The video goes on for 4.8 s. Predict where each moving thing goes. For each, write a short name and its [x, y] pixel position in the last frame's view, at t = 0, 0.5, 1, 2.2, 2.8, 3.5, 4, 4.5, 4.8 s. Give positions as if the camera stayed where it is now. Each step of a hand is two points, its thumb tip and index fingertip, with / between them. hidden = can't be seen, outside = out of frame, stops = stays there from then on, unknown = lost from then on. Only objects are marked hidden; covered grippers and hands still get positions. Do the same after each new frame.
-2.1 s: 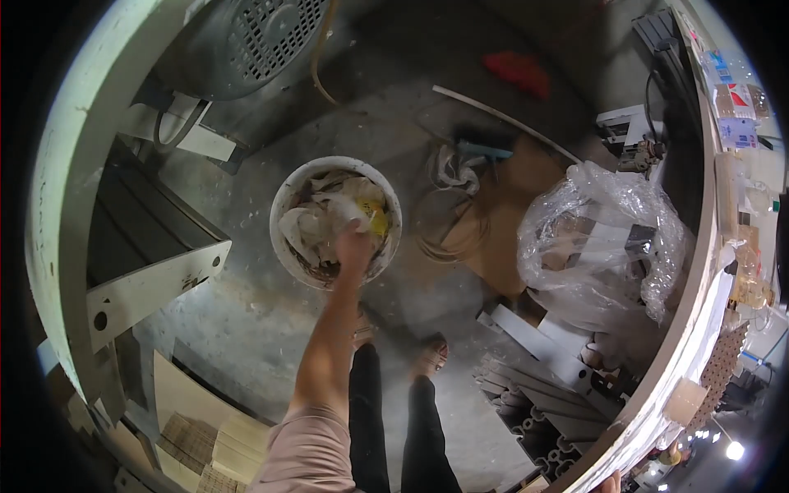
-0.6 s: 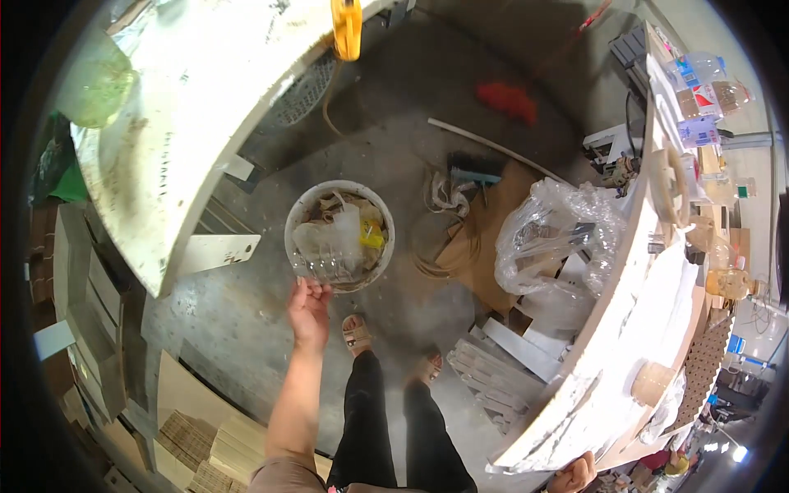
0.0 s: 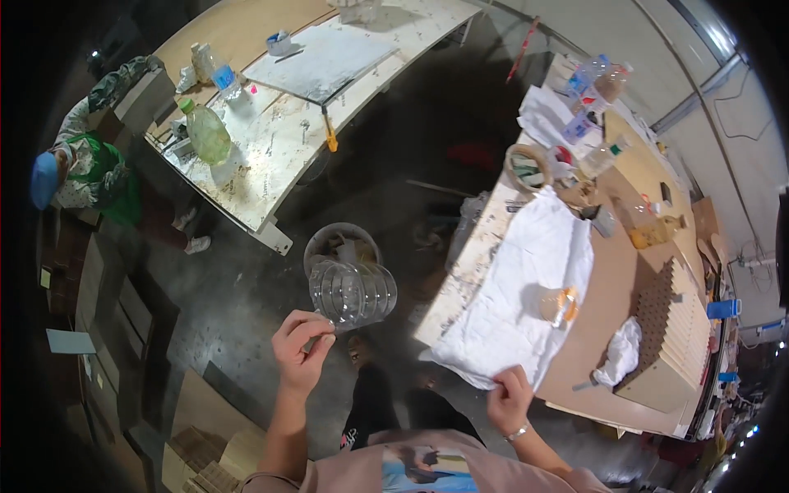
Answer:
clear cut plastic bottle piece: [353, 293] [423, 373] [433, 412] [392, 400] [414, 396] [399, 396] [391, 396] [377, 379] [368, 367]
left hand: [331, 330]/[328, 325] [387, 422]/[386, 416] [413, 409]/[404, 407] [393, 447]/[389, 363] [407, 395]/[405, 388] [414, 399]/[418, 390] [396, 369]/[394, 373] [423, 383]/[427, 377] [406, 359]/[397, 360]
right hand: [500, 385]/[496, 381] [423, 412]/[442, 321] [441, 415]/[437, 371] [421, 400]/[415, 396] [394, 424]/[401, 358] [401, 396]/[407, 373] [388, 400]/[406, 374] [397, 399]/[399, 385] [394, 405]/[397, 389]

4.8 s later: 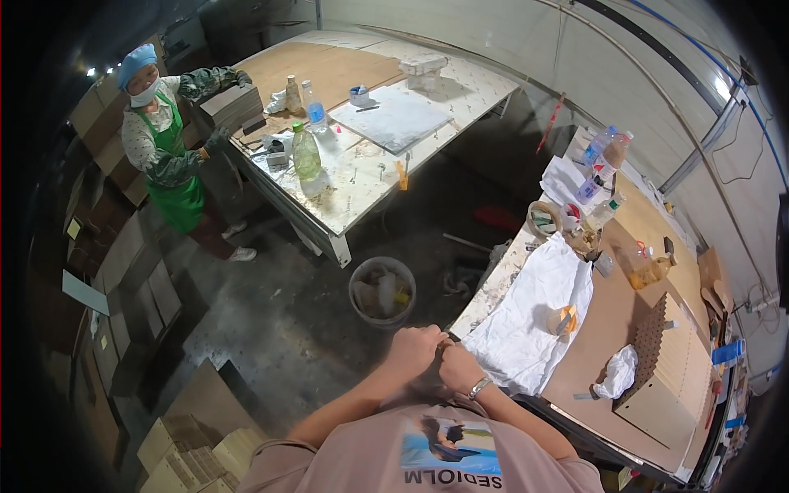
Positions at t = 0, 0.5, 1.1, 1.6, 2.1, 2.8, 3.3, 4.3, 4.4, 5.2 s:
clear cut plastic bottle piece: [418, 337] [411, 314] [462, 318] [453, 323] [428, 308] [427, 334] [422, 342] [439, 364] [432, 352] [451, 364]
left hand: [445, 338]/[437, 341] [351, 273]/[368, 280] [420, 351]/[424, 343] [398, 339]/[401, 328] [391, 316]/[395, 299] [384, 298]/[392, 300] [386, 300]/[391, 303] [416, 354]/[413, 349] [407, 343]/[404, 341] [443, 359]/[436, 345]
right hand: [434, 368]/[436, 359] [459, 321]/[469, 288] [504, 292]/[493, 285] [504, 295]/[495, 292] [456, 329]/[461, 293] [451, 353]/[442, 307] [446, 362]/[436, 317] [460, 351]/[448, 339] [464, 339]/[452, 334] [464, 349]/[465, 343]

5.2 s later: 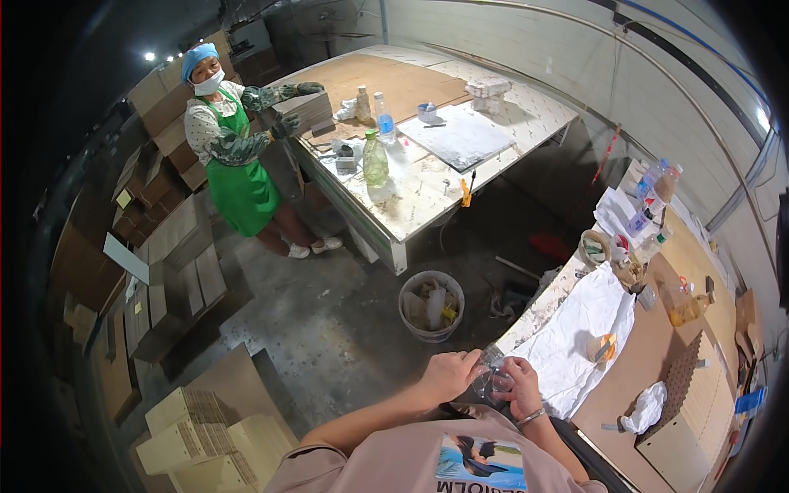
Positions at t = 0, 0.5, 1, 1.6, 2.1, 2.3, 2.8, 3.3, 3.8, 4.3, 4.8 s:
clear cut plastic bottle piece: [491, 376] [455, 350] [463, 346] [419, 327] hidden hidden hidden hidden hidden hidden hidden
left hand: [484, 370]/[480, 356] [448, 341]/[446, 344] [441, 339]/[439, 345] [412, 333]/[412, 336] [410, 346]/[411, 345] [391, 356]/[393, 356] [424, 340]/[425, 340] [517, 419]/[517, 415] [506, 425]/[504, 423] stops
right hand: [505, 363]/[507, 359] [503, 380]/[507, 357] [504, 386]/[500, 375] [514, 409]/[510, 403] [504, 408]/[502, 403] [505, 403]/[501, 401] [571, 423]/[570, 420] [619, 440]/[618, 442] outside outside unknown

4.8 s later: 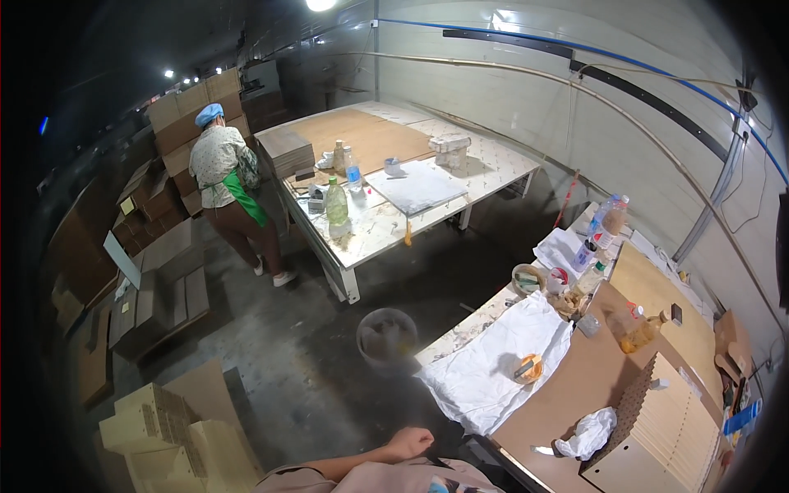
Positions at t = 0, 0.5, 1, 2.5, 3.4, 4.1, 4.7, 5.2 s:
small metal blade: [545, 451] [545, 451] [545, 451] [557, 429] [541, 448] stops
left hand: [433, 441]/[432, 441] [429, 442]/[430, 441] [426, 447]/[425, 446] [558, 438]/[564, 428] [651, 385]/[655, 374] [646, 407]/[653, 390] [591, 440]/[594, 434] [595, 442]/[597, 437]
right hand: outside outside outside [605, 491]/[606, 491] [650, 453]/[666, 439] [657, 453]/[666, 439] stops

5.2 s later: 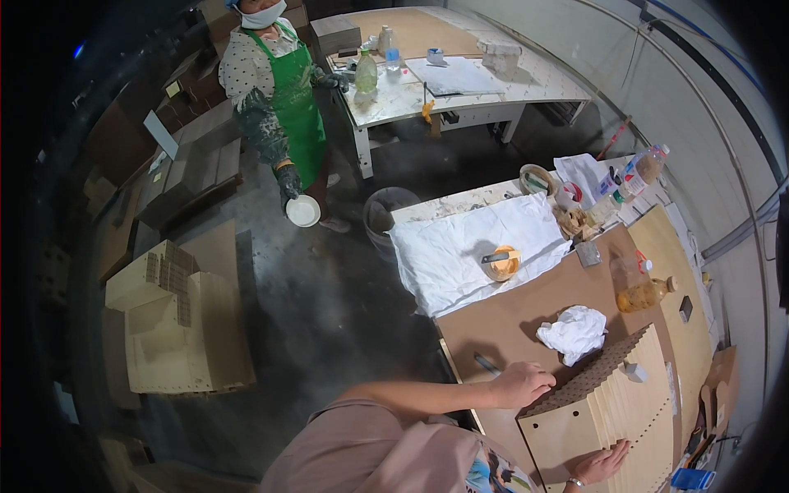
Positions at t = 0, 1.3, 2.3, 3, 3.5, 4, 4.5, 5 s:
clear cut plastic bottle piece: hidden hidden hidden hidden hidden [379, 220] [378, 204] [376, 174]
left hand: [546, 387]/[551, 383] [523, 366]/[528, 363] [443, 341]/[446, 338] [371, 255]/[372, 255] [378, 248]/[375, 248] [376, 234]/[375, 233] [359, 217]/[359, 218] [361, 184]/[364, 182]
right hand: [613, 450]/[626, 439] [612, 452]/[626, 442] [606, 457]/[622, 445] [487, 389]/[486, 388] [488, 410]/[496, 416] [488, 403]/[506, 416] [483, 400]/[480, 401] [407, 271]/[413, 271]

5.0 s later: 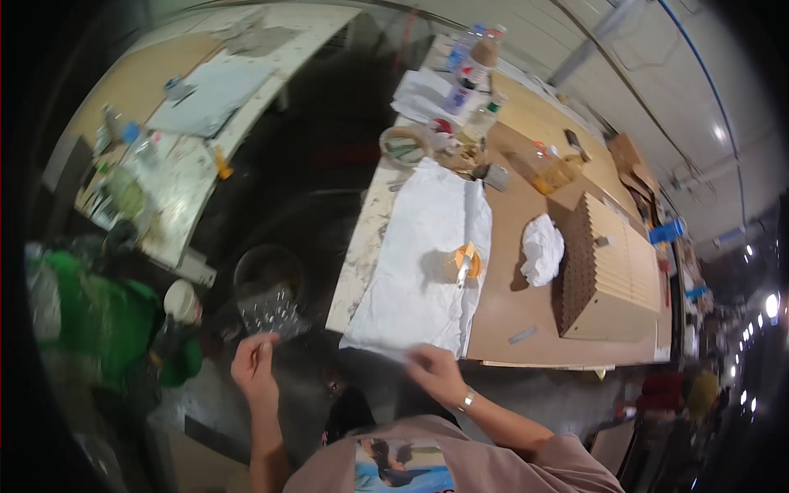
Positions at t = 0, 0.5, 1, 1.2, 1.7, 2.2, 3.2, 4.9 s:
clear cut plastic bottle piece: [271, 314] [341, 345] [383, 414] [388, 415] [413, 412] [395, 390] [358, 372] [569, 342]
left hand: [272, 342]/[274, 336] [338, 385]/[345, 373] [386, 448]/[373, 440] [391, 454]/[378, 448] [399, 423]/[387, 421] [379, 402]/[367, 398] [358, 388]/[345, 386] [509, 346]/[508, 340]
right hand: [413, 361]/[412, 353] [383, 372]/[379, 368] [421, 429]/[411, 424] [429, 432]/[418, 425] [425, 418]/[420, 414] [417, 388]/[412, 385] [408, 371]/[408, 368] [575, 351]/[569, 350]

